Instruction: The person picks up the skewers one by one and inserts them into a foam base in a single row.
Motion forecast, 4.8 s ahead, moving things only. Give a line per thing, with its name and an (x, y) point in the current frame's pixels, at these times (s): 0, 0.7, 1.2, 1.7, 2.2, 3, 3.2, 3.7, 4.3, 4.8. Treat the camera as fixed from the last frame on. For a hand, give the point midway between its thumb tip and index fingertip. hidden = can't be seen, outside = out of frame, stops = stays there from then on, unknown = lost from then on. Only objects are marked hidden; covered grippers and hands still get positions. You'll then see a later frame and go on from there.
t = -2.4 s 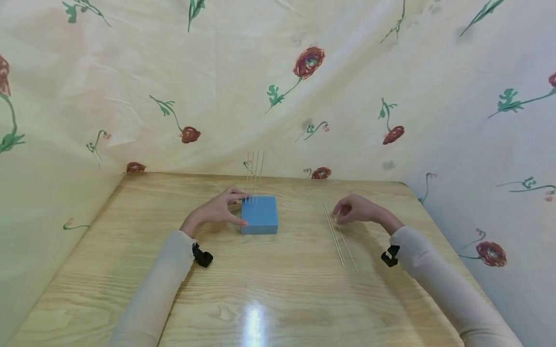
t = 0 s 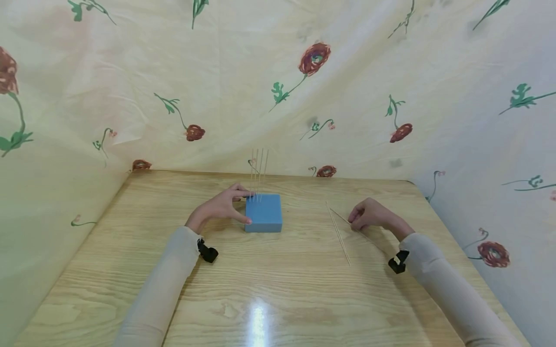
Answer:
thin wooden skewer: (360, 229) (360, 230) (352, 217) (339, 205) (329, 195) (306, 180) (300, 177) (288, 175) (278, 176) (276, 173)
right hand: (361, 226) (362, 224) (356, 211) (347, 204) (338, 193) (315, 182) (308, 179) (297, 175) (287, 176) (284, 173)

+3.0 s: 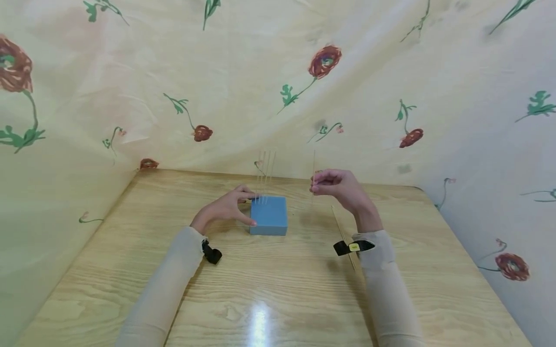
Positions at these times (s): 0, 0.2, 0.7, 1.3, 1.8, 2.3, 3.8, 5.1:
thin wooden skewer: (313, 183) (307, 181) (295, 178) (285, 178) (282, 176) (279, 178) stops
right hand: (322, 186) (315, 183) (304, 178) (294, 179) (290, 176) (288, 177) (284, 179) (283, 179)

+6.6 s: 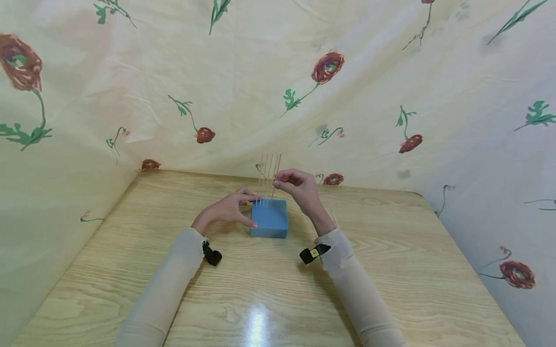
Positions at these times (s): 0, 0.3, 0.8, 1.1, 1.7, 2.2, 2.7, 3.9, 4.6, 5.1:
right hand: (283, 180) (284, 180) (284, 181) (284, 182) (283, 182) (284, 182) (285, 182) (309, 201) (340, 213) (352, 225)

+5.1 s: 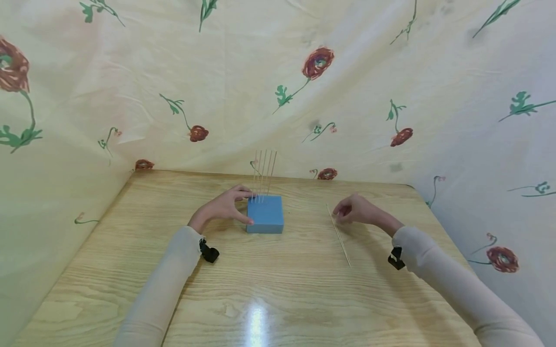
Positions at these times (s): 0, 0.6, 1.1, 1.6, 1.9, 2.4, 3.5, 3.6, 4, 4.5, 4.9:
thin wooden skewer: (339, 234) (339, 234) (339, 234) (337, 234) (337, 235) (338, 235) (353, 231) (353, 231) (356, 232) (356, 231) (356, 227)
right hand: (346, 218) (343, 223) (342, 223) (342, 223) (341, 223) (343, 223) (356, 227) (356, 227) (358, 227) (358, 228) (356, 222)

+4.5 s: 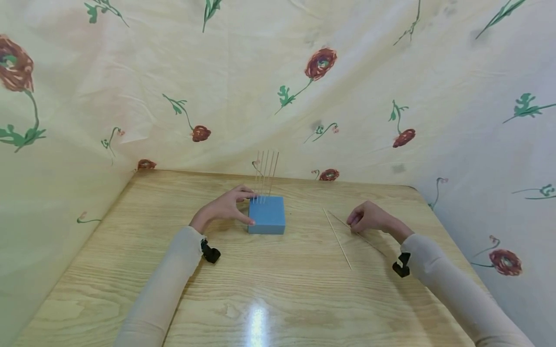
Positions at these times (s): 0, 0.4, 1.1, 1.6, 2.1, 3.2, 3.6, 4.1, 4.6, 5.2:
thin wooden skewer: (358, 231) (358, 228) (347, 212) (331, 200) (314, 188) (294, 176) (288, 177) (283, 176) stops
right hand: (360, 229) (359, 222) (353, 205) (338, 198) (323, 187) (301, 175) (296, 174) (291, 175) stops

